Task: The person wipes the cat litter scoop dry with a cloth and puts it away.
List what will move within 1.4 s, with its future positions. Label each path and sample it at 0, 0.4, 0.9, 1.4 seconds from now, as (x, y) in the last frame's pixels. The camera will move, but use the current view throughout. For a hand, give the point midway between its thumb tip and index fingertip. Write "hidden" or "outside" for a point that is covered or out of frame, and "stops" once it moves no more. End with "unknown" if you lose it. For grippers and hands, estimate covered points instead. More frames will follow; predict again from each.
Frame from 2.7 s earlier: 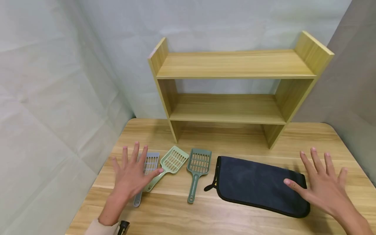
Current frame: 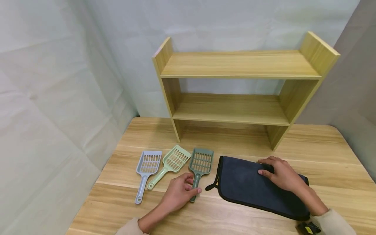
dark green litter scoop: (200, 168) (200, 168) (202, 166) (200, 152)
dark navy cloth: (263, 187) (263, 187) (260, 181) (259, 170)
left hand: (192, 184) (188, 184) (183, 177) (182, 163)
right hand: (252, 168) (254, 169) (258, 165) (261, 159)

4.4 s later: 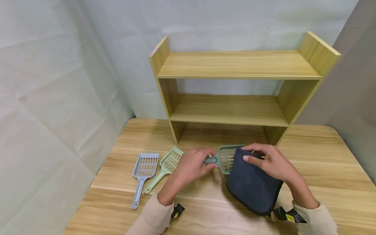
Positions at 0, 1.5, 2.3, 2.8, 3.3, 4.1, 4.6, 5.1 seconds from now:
dark navy cloth: (253, 181) (244, 180) (244, 178) (245, 179) (239, 183) (244, 178) (240, 183) (244, 179)
right hand: (236, 154) (231, 158) (235, 156) (233, 158) (226, 161) (234, 159) (226, 163) (233, 160)

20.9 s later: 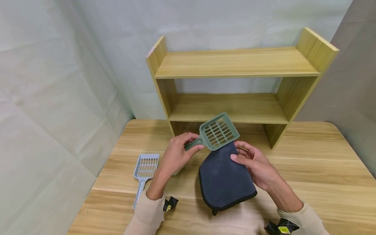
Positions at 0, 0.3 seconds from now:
dark green litter scoop: (211, 135) (204, 130)
dark navy cloth: (227, 178) (238, 166)
left hand: (195, 143) (186, 140)
right hand: (225, 152) (237, 144)

